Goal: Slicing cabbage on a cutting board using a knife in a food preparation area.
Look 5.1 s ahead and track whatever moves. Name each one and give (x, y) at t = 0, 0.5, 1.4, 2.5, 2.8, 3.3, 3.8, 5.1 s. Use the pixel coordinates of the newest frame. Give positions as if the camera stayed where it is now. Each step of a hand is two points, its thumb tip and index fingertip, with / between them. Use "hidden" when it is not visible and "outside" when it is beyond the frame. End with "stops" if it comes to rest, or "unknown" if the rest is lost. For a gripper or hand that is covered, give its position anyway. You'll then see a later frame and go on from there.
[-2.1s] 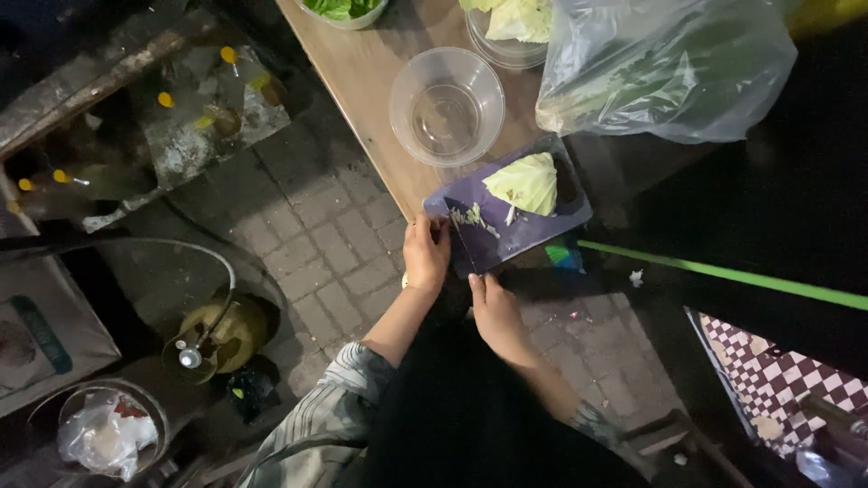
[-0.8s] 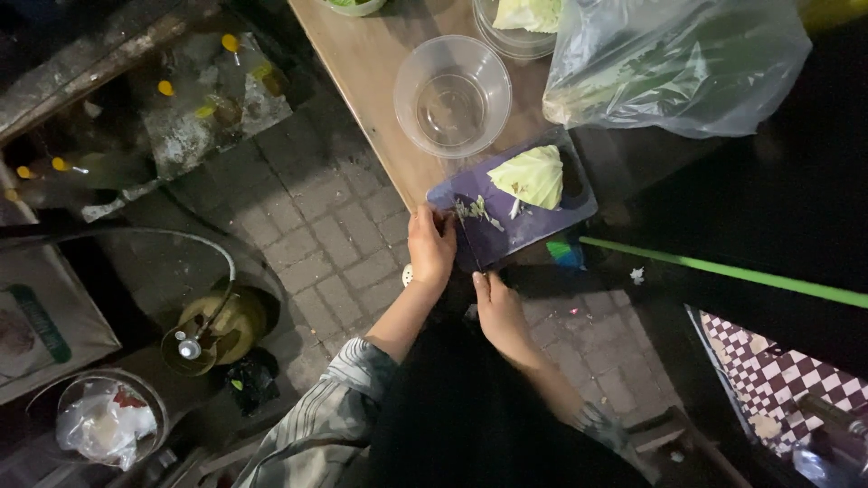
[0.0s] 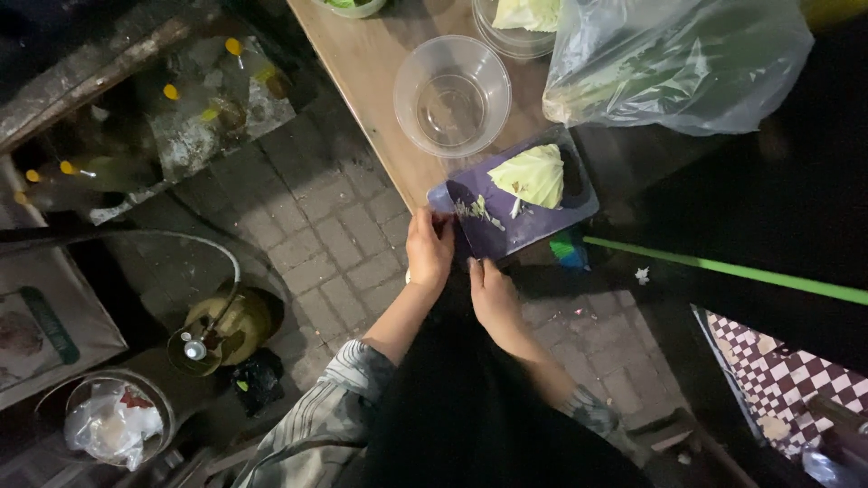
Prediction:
kitchen knife with dark handle: (465, 237) (472, 247) (526, 245) (477, 247) (491, 235) (486, 245) (484, 252) (478, 249)
small cabbage piece: hidden hidden hidden (430, 210) (443, 212) (456, 211) stops
left hand: (449, 221)/(437, 220) (449, 222)/(436, 222) (484, 220)/(484, 214) (434, 215)/(431, 208) (449, 217)/(440, 206) (460, 221)/(448, 218) (461, 218)/(462, 213) (461, 214)/(461, 209)
right hand: (473, 260)/(475, 272) (485, 269)/(488, 273) (528, 269)/(529, 270) (488, 277)/(494, 286) (501, 260)/(505, 269) (492, 272)/(492, 276) (487, 274)/(491, 287) (484, 270)/(490, 277)

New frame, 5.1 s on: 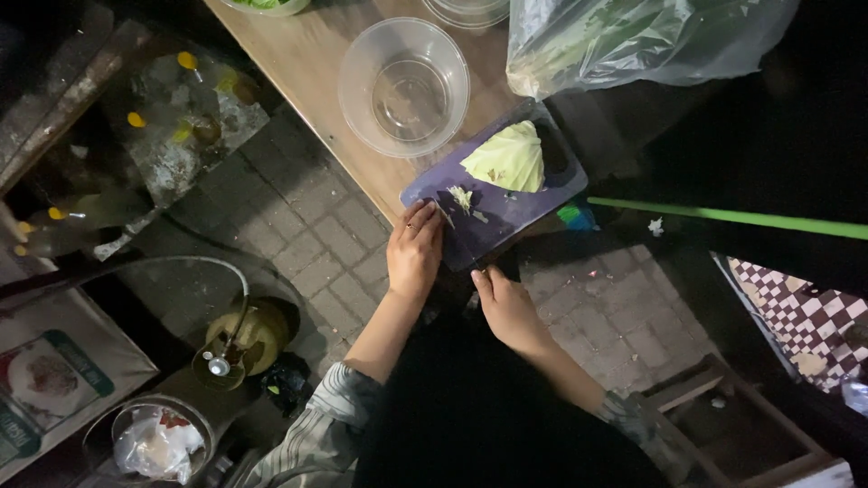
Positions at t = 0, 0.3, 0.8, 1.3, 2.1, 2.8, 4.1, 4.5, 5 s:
kitchen knife with dark handle: (465, 248) (454, 234) stops

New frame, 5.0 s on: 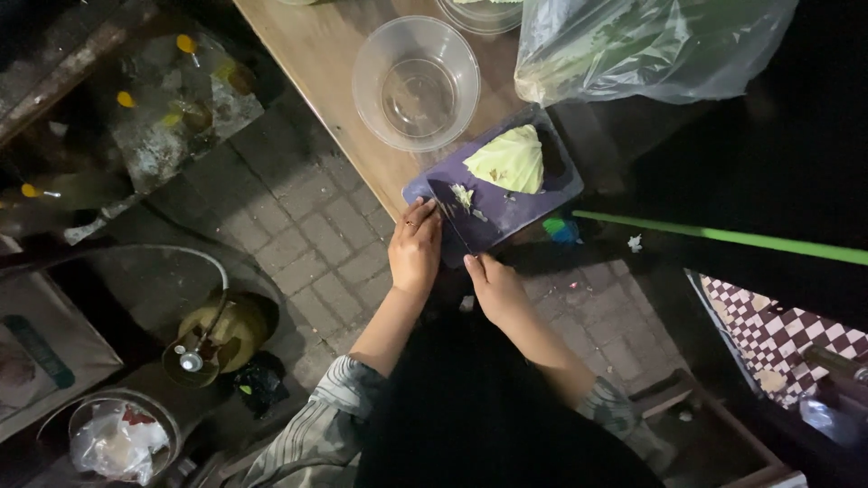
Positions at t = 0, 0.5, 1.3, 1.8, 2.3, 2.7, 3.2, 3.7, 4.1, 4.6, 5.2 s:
kitchen knife with dark handle: (457, 233) (456, 229) (460, 237) (452, 229) (462, 235) (463, 236) (451, 231) (483, 225) (485, 234) (472, 232) (511, 218)
left hand: (436, 218)/(438, 215) (439, 218)/(440, 213) (438, 219)/(439, 214) (438, 218)/(437, 214) (437, 218)/(439, 214) (438, 219)/(439, 214) (437, 220)/(439, 215) (455, 211)/(452, 211) (455, 238)/(466, 217) (479, 238)/(465, 205) (440, 200)/(434, 184)
right hand: (467, 257)/(472, 261) (466, 254)/(471, 261) (472, 259)/(475, 263) (464, 255)/(469, 267) (473, 256)/(473, 263) (474, 256)/(476, 273) (462, 257)/(468, 260) (490, 254)/(502, 262) (496, 259)/(505, 250) (485, 263)/(487, 251) (529, 254)/(532, 252)

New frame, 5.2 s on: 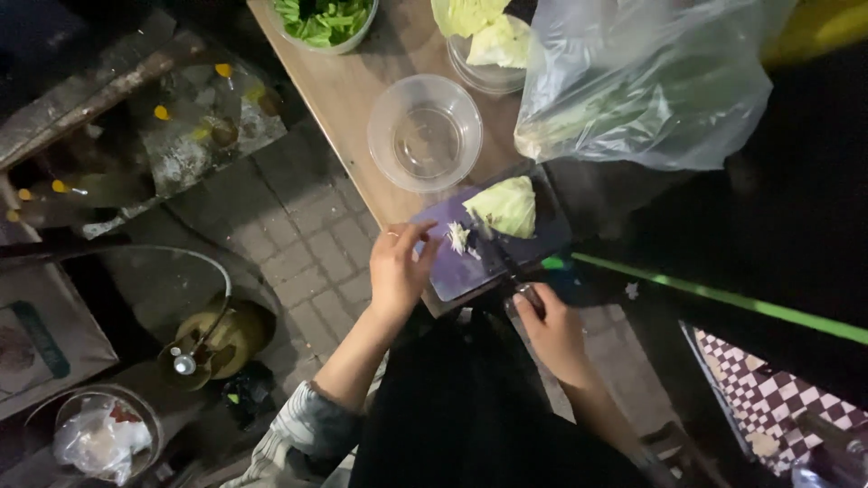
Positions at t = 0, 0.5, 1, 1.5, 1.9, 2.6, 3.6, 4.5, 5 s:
kitchen knife with dark handle: (505, 260) (584, 215) (581, 207) (591, 211) (612, 211) (612, 216) (494, 245) (511, 243) (502, 247)
pale green cabbage wedge: (506, 207) (513, 210) (510, 212) (512, 213) (509, 211) (506, 207) (433, 248) (457, 237) (454, 239)
pile of cabbage shreds: (460, 237) (460, 237) (460, 237) (460, 237) (460, 237) hidden (484, 220) (510, 203) (510, 203)
left hand: (440, 239)/(436, 224) (532, 244)/(517, 180) (525, 240)/(522, 185) (533, 251)/(526, 185) (523, 242)/(519, 178) (530, 233)/(503, 175) (465, 252)/(413, 221) (455, 263)/(455, 224) (462, 251)/(463, 235)
right hand: (519, 296)/(522, 295) (598, 251)/(599, 249) (594, 245)/(596, 241) (605, 250)/(609, 245) (629, 255)/(632, 250) (628, 257)/(629, 256) (510, 278)/(518, 268) (526, 277)/(531, 271) (520, 279)/(518, 269)

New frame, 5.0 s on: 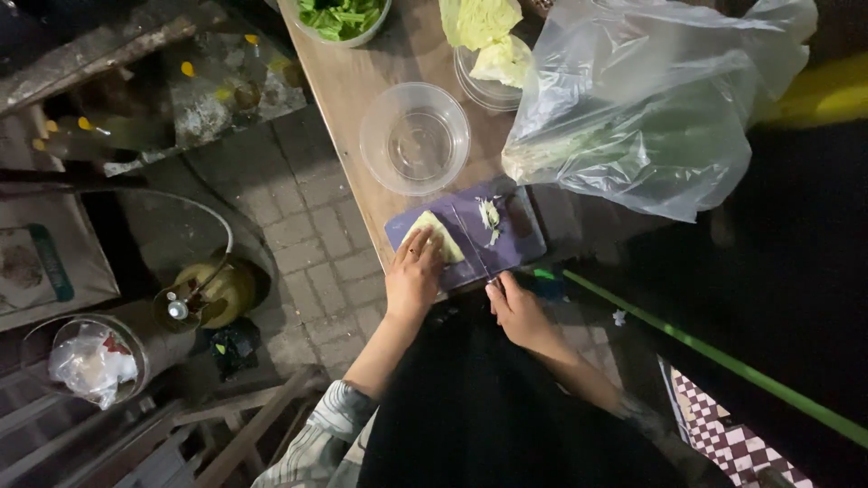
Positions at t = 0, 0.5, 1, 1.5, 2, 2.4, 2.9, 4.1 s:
kitchen knife with dark handle: (479, 256) (470, 267) (468, 271) (470, 270) (462, 262) (459, 260) (450, 262) (487, 255)
right hand: (490, 290)/(491, 280) (480, 297)/(485, 289) (473, 302)/(483, 295) (481, 298)/(491, 298) (475, 291)/(483, 299) (473, 286)/(479, 296) (463, 284)/(473, 291) (493, 280)/(494, 278)

